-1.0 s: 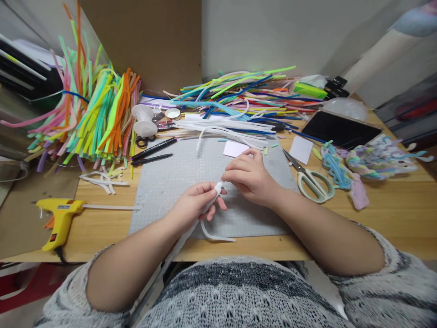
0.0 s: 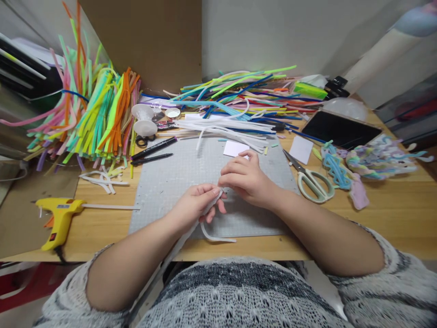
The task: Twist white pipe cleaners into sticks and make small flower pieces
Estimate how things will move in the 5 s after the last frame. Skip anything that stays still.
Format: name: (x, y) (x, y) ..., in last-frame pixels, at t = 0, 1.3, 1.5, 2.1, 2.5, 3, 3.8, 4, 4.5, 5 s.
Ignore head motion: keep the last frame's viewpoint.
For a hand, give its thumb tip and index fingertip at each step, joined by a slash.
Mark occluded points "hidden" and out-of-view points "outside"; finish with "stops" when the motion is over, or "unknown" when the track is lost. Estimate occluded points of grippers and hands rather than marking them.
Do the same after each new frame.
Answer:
twisted white pipe cleaner stick: (202, 214) (200, 218) (197, 211) (200, 216) (194, 208) (199, 215) (194, 206) (196, 212) (201, 219) (195, 210)
left hand: (223, 189)/(227, 198) (226, 198)/(215, 199) (221, 189)/(210, 191) (223, 194)/(214, 194) (218, 186)/(209, 190) (225, 195)/(215, 194) (218, 183)/(212, 184) (221, 190)/(214, 192) (227, 203)/(222, 207) (218, 189)/(215, 196)
right hand: (227, 181)/(221, 187) (220, 190)/(219, 193) (221, 189)/(220, 193) (223, 187)/(221, 188) (224, 190)/(221, 195) (222, 185)/(222, 187) (226, 184)/(223, 187) (226, 184)/(224, 189) (223, 197)/(226, 197) (223, 191)/(219, 192)

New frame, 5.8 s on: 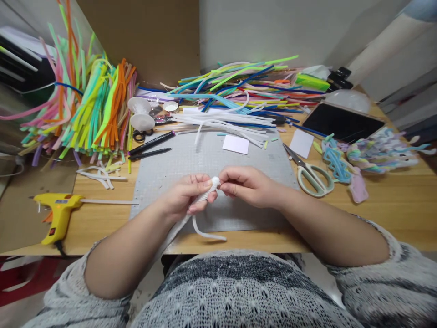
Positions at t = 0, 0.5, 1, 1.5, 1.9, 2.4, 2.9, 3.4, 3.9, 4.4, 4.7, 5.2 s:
twisted white pipe cleaner stick: (194, 207) (195, 211) (199, 215) (194, 210) (194, 209) (193, 205) (193, 207) (194, 208) (188, 204) (189, 206) (194, 211) (193, 214)
scissors with pale green handles: (306, 169) (306, 169) (306, 169) (306, 169) (306, 169) (306, 169) (306, 169) (306, 169) (304, 168) (327, 164) (279, 209) (256, 219)
left hand: (214, 183)/(211, 192) (217, 191)/(218, 198) (221, 198)/(219, 203) (221, 187)/(208, 187) (219, 187)/(209, 184) (216, 180)/(214, 189) (214, 183)/(215, 190) (218, 185)/(215, 189) (211, 176)/(203, 181) (207, 180)/(202, 179) (217, 185)/(210, 186) (217, 186)/(212, 187)
right hand: (221, 189)/(221, 193) (224, 195)/(222, 197) (224, 201)/(228, 205) (216, 184)/(218, 199) (215, 179)/(218, 192) (215, 174)/(220, 187) (216, 181)/(212, 181) (216, 182)/(216, 183) (303, 168)/(307, 173) (321, 178)/(325, 179) (330, 233)/(265, 228) (279, 227)/(253, 240)

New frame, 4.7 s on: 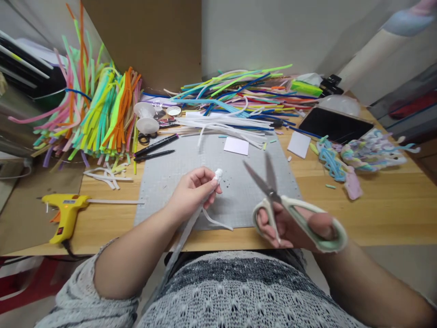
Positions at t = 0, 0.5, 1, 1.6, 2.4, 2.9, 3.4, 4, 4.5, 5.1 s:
scissors with pale green handles: (280, 201) (259, 213) (253, 208) (248, 206) (245, 204) (248, 208) (270, 172) stops
left hand: (222, 182)/(215, 183) (222, 183)/(217, 184) (224, 184)/(217, 185) (224, 184)/(217, 185) (224, 186)/(218, 188) (225, 185)/(220, 186) (220, 183)/(218, 184) (230, 191)/(222, 197) (228, 187)/(220, 197) (227, 192)/(228, 199)
right hand: (327, 222)/(268, 222) (281, 220)/(256, 235) (270, 212)/(251, 231) (252, 206)/(248, 227) (249, 203)/(246, 226) (248, 220)/(254, 228) (268, 177)/(265, 175) (222, 185)/(233, 191) (220, 181)/(232, 193) (229, 192)/(223, 189)

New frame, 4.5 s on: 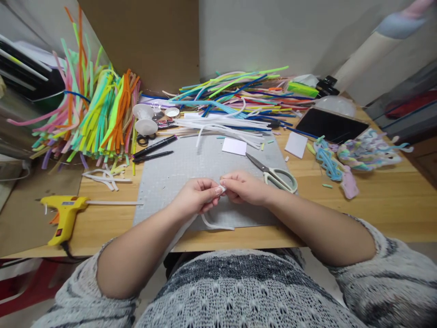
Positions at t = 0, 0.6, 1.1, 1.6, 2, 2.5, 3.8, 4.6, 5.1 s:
twisted white pipe cleaner stick: (198, 213) (199, 211) (196, 212) (197, 210) (198, 214) (198, 202) (204, 202) stops
left hand: (226, 188)/(218, 197) (225, 192)/(226, 199) (225, 191)/(224, 199) (225, 188)/(221, 195) (228, 192)/(222, 198) (219, 180)/(218, 186) (215, 182)/(216, 176) (224, 183)/(216, 189) (225, 183)/(218, 191)
right hand: (217, 182)/(229, 193) (227, 192)/(221, 189) (225, 192)/(222, 193) (225, 187)/(224, 184) (221, 187)/(235, 195) (225, 171)/(227, 187) (216, 175)/(216, 186) (228, 165)/(232, 175) (226, 168)/(226, 170)

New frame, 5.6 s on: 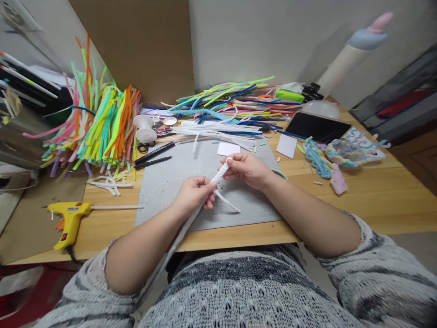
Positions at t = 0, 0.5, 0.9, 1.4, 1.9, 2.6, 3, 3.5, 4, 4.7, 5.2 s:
twisted white pipe cleaner stick: (202, 201) (195, 201) (197, 200) (199, 202) (199, 198) (201, 205) (193, 197) (211, 200) (195, 199) (192, 194) (202, 204)
left hand: (222, 183)/(215, 189) (213, 173)/(207, 183) (211, 169)/(212, 179) (219, 179)/(214, 180) (216, 181)/(215, 182) (223, 185)/(217, 186) (224, 191)/(223, 192) (237, 209)/(232, 210) (227, 202)/(227, 201) (226, 198)/(222, 195) (227, 203)/(229, 204)
right hand: (226, 162)/(222, 163) (214, 170)/(214, 175) (209, 174)/(211, 174) (214, 177)/(217, 178) (217, 177)/(215, 179) (230, 192)/(227, 193) (247, 211)/(242, 211) (245, 200)/(239, 200) (258, 222)/(243, 216) (245, 211)/(236, 207) (231, 210)/(224, 215)

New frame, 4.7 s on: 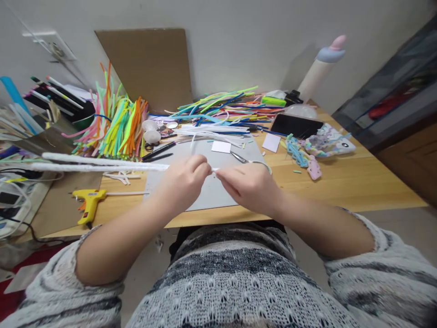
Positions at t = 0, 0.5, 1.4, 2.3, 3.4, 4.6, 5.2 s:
twisted white pipe cleaner stick: (184, 169) (190, 170) (196, 182) (189, 168) (199, 182) stops
left hand: (209, 172)/(208, 172) (205, 168)/(208, 170) (211, 182)/(210, 186) (202, 142)/(200, 147) (212, 170)/(206, 175) (209, 168)/(207, 175) (209, 167)/(209, 174)
right hand: (221, 178)/(218, 180) (210, 175)/(207, 182) (214, 173)/(217, 176) (204, 159)/(194, 155) (212, 155)/(210, 156) (223, 142)/(221, 146) (212, 160)/(212, 160)

